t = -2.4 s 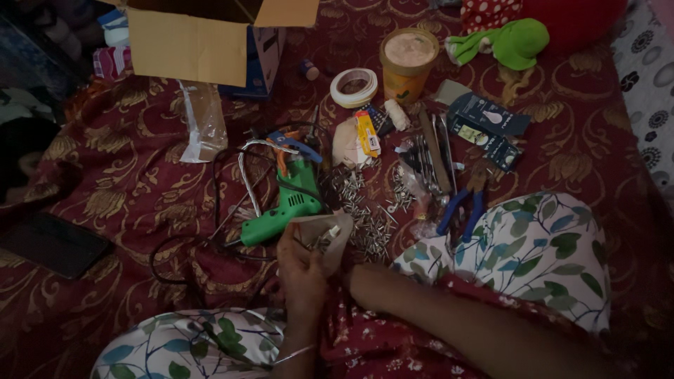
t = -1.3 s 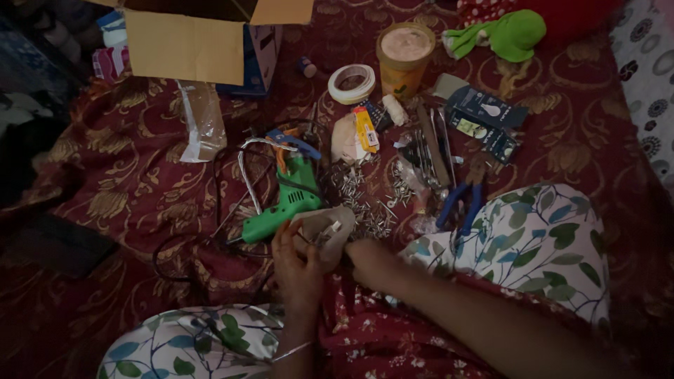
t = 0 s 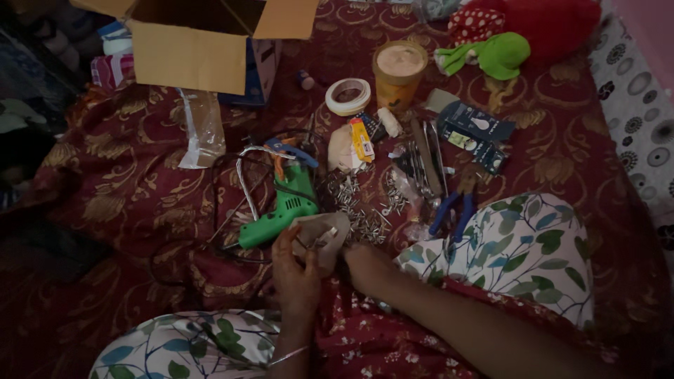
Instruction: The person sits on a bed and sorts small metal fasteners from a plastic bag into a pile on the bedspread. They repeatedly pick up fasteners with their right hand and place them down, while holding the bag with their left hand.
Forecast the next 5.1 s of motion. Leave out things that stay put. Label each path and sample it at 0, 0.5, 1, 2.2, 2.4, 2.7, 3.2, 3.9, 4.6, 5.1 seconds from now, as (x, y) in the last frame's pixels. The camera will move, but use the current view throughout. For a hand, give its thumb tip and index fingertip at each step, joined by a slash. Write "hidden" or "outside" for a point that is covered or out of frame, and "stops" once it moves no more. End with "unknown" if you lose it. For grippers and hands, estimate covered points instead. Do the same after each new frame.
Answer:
right hand: (355, 270)/(347, 259) (352, 267)/(342, 263) (365, 231)/(365, 224) (381, 257)/(379, 217) (375, 250)/(374, 219) (377, 217)/(377, 200) (373, 214)/(383, 194) (352, 241)/(357, 208) (360, 242)/(357, 211) (361, 233)/(360, 221)

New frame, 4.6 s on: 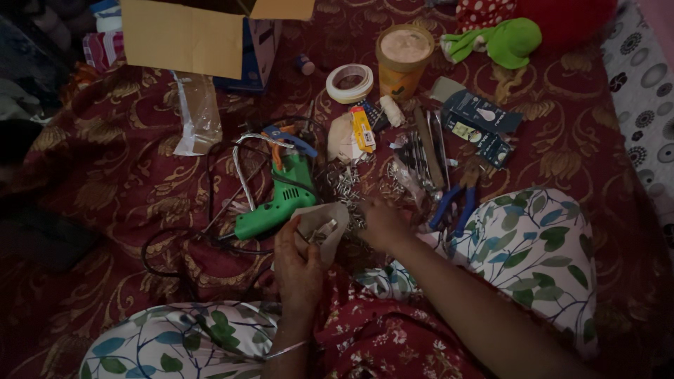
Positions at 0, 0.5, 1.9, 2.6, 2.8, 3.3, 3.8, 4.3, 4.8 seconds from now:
bunch of small metal fasteners: (358, 218) (366, 214) (341, 216) (361, 221) (361, 221) (357, 220) (369, 203) (350, 206) (338, 218)
right hand: (362, 235)/(360, 203) (363, 226)/(362, 213) (339, 200)/(335, 199) (367, 191)/(366, 190) (366, 229)/(370, 200) (362, 244)/(358, 207) (361, 210)/(362, 205) (341, 214)/(336, 201) (332, 218)/(329, 210)

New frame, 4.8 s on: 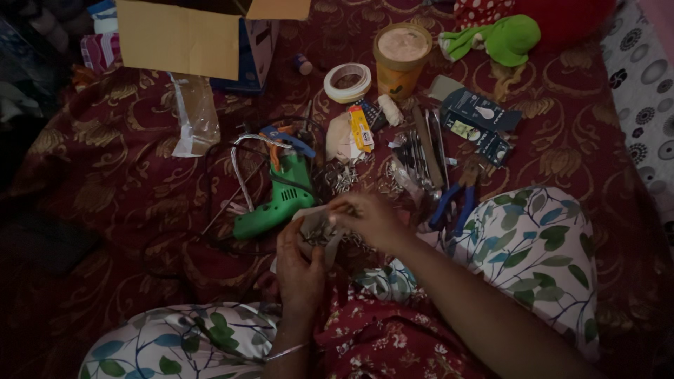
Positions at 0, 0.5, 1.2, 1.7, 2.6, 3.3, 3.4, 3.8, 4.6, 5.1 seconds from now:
bunch of small metal fasteners: (337, 218) (358, 228) (358, 228) (357, 223) (358, 217) (362, 202) (363, 202) (356, 200) (330, 221) (343, 209)
right hand: (331, 218)/(328, 210) (342, 202)/(342, 198) (363, 216)/(370, 194) (360, 244)/(358, 206) (353, 227)/(350, 222) (365, 187)/(354, 192) (363, 187)/(353, 195) (360, 190)/(348, 189) (339, 201)/(322, 210) (345, 199)/(336, 201)

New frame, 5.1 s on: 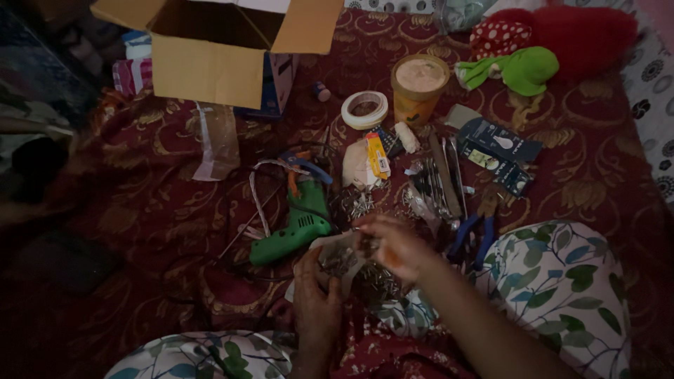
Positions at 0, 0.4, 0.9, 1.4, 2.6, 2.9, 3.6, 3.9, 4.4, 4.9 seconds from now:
translucent plastic bag: (337, 259) (336, 264) (334, 263) (322, 259) (315, 253) (319, 256) (342, 269) (340, 266) (316, 285) (318, 278)
bunch of small metal fasteners: (365, 244) (371, 254) (371, 254) (371, 254) (371, 254) (371, 254) (371, 254) (371, 254) (372, 255) (380, 250)
left hand: (336, 276)/(314, 247) (332, 283)/(311, 249) (323, 283)/(298, 245) (308, 270)/(285, 233) (309, 265)/(289, 235) (334, 274)/(313, 237) (333, 286)/(321, 247) (339, 279)/(313, 240) (286, 288)/(271, 259) (335, 286)/(314, 239)
right hand: (363, 228)/(355, 229) (379, 217)/(372, 217) (381, 267)/(383, 234) (387, 287)/(390, 247) (367, 270)/(371, 230) (372, 271)/(367, 237) (367, 258)/(362, 242) (366, 265)/(357, 243) (367, 274)/(359, 244) (376, 257)/(371, 243)

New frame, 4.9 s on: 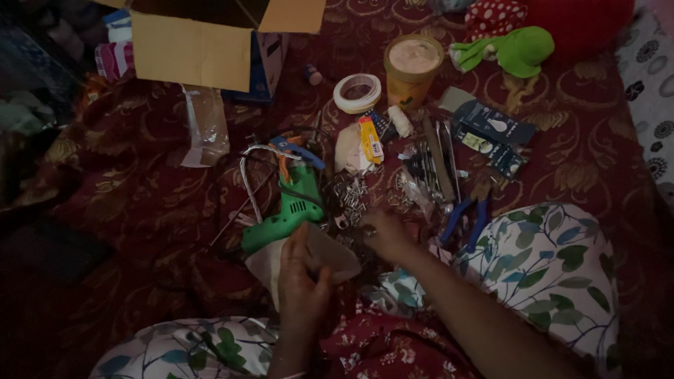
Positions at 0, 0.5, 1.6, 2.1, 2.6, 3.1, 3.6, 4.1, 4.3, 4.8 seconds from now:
translucent plastic bag: (309, 260) (308, 261) (302, 260) (301, 262) (302, 261) (302, 261) (287, 264) (284, 264) (285, 263) (295, 261)
bunch of small metal fasteners: (369, 231) (376, 222) (360, 223) (340, 232) (356, 231) (374, 224) (328, 244) (326, 243) (328, 242) (347, 246)
right hand: (367, 240)/(362, 226) (374, 206)/(370, 205) (370, 201)/(361, 208) (350, 228)/(347, 227) (365, 253)/(358, 226) (375, 201)/(370, 202) (332, 242)/(326, 231) (334, 242)/(326, 228) (335, 239)/(327, 229) (346, 220)/(339, 216)

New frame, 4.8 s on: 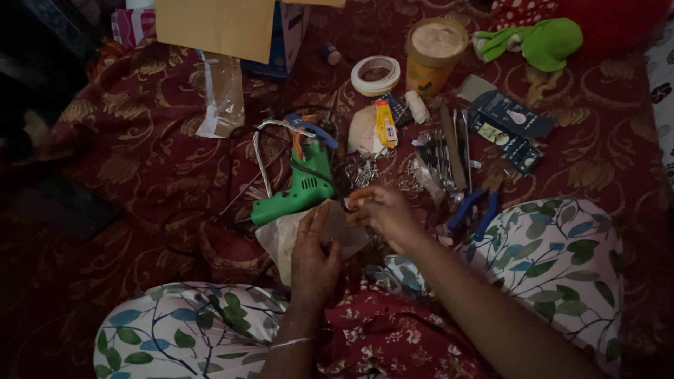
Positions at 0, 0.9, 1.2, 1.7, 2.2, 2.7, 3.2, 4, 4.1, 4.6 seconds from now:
bunch of small metal fasteners: (369, 230) (369, 230) (375, 211) (370, 205) stops
right hand: (359, 201)/(352, 197) (372, 232)/(365, 210) (373, 222)/(374, 203) (376, 232)/(389, 194) (381, 237)/(385, 195) (397, 195)/(412, 174) (388, 200)/(403, 178) (388, 194)/(401, 177) (384, 199)/(402, 172) (376, 210)/(386, 185)

